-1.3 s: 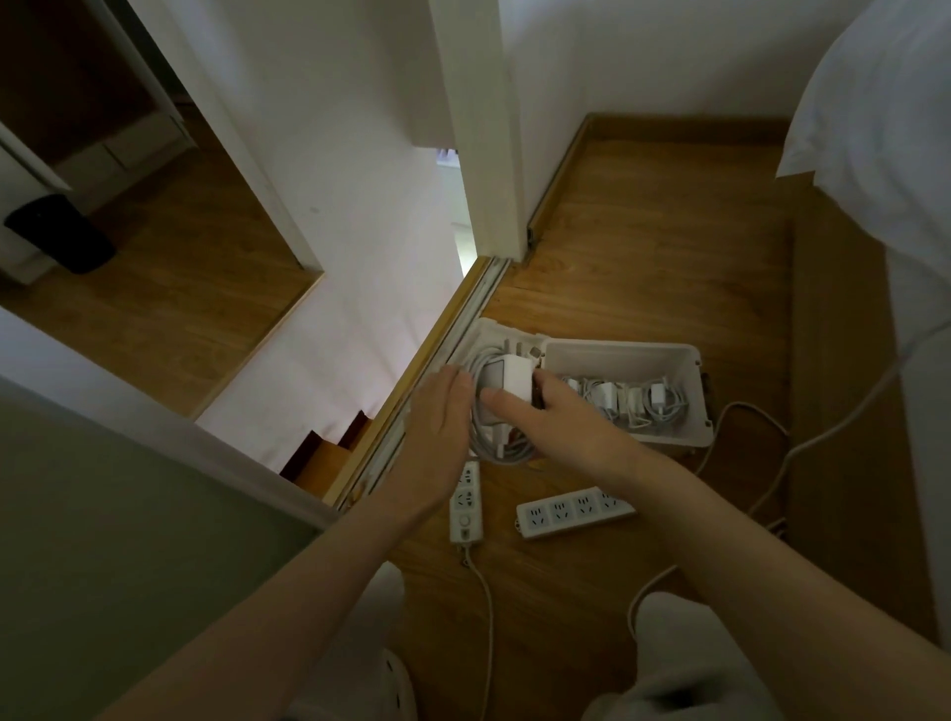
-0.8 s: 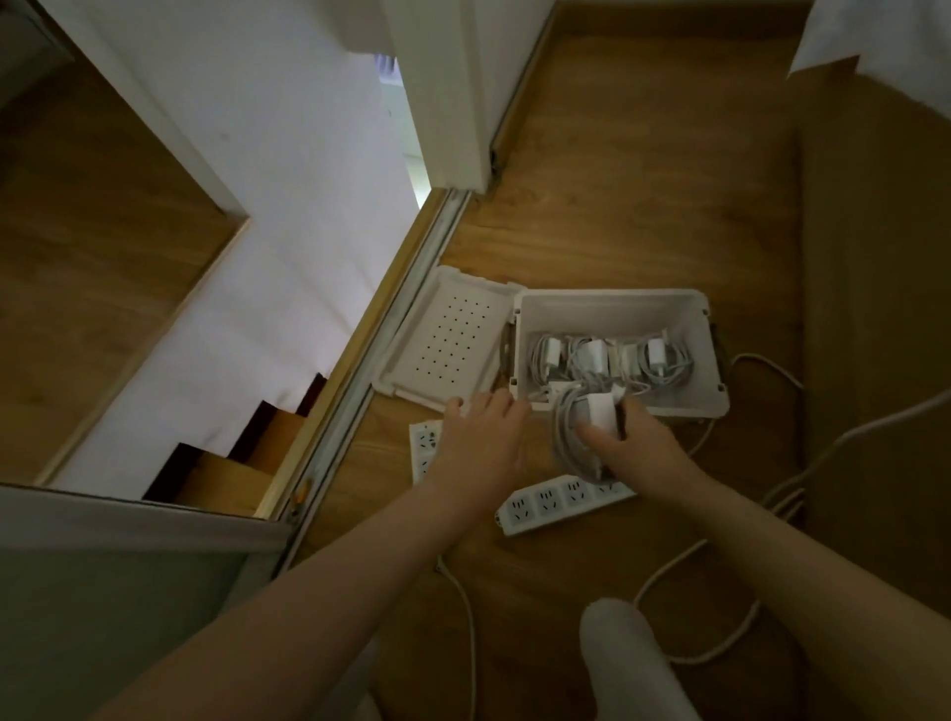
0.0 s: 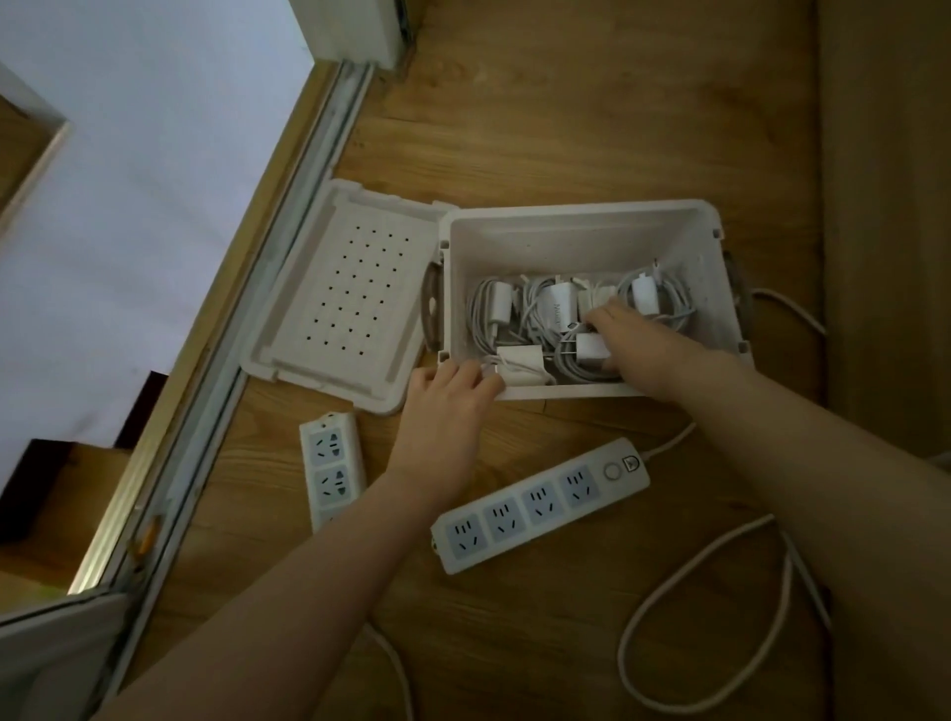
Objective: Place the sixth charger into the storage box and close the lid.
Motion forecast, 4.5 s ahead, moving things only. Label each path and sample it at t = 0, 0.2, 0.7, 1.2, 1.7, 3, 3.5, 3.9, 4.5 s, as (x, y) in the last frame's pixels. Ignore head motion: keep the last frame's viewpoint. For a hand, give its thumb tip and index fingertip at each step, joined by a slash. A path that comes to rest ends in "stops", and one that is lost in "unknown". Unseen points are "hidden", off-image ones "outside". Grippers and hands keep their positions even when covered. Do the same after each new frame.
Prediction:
white perforated box lid: (352, 293) (352, 293) (352, 293) (330, 286) (294, 229) (549, 264) (525, 306) (516, 309) (530, 310)
white plastic storage box: (590, 300) (590, 300) (591, 300) (588, 300) (589, 302) (538, 343) (543, 332) stops
left hand: (468, 401)/(505, 369) (464, 410)/(500, 387) (390, 421)/(375, 389) (377, 412)/(379, 400) (374, 289)/(357, 281) (466, 405)/(460, 378) (406, 341)/(375, 315) (405, 344)/(401, 333) (397, 352)/(411, 354)
right hand: (601, 361)/(585, 322) (606, 355)/(578, 315) (449, 375)/(435, 320) (485, 397)/(443, 321) (519, 394)/(472, 365) (593, 376)/(563, 352) (539, 407)/(521, 385) (511, 395)/(500, 371) (493, 394)/(501, 291)

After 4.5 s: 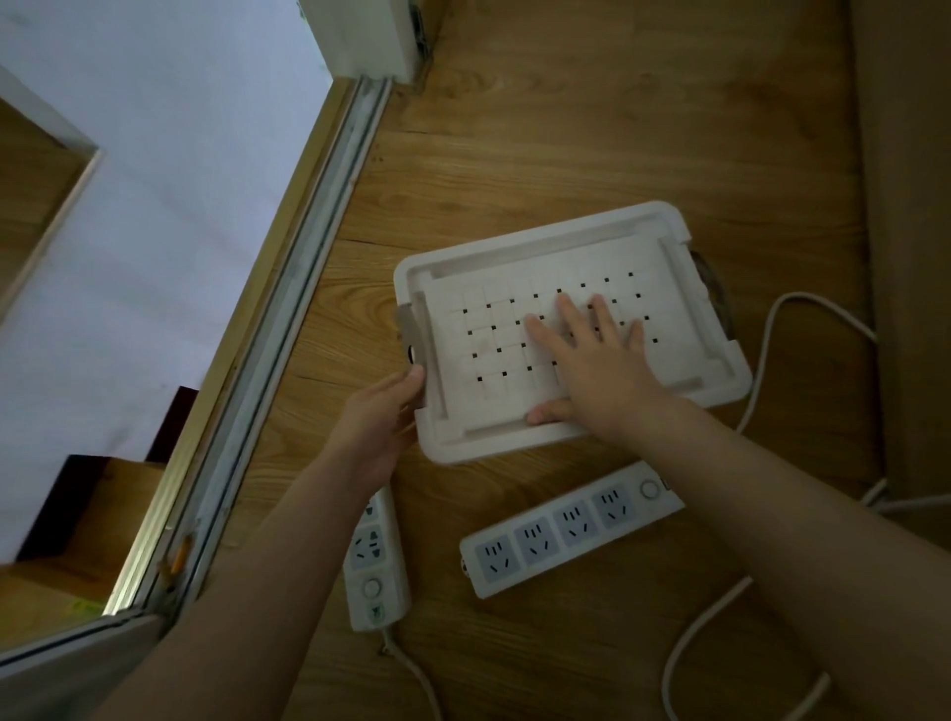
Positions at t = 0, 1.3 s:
left hand: (422, 370)/(434, 370) (544, 381)/(538, 359)
right hand: (521, 410)/(527, 304) (720, 354)/(717, 288)

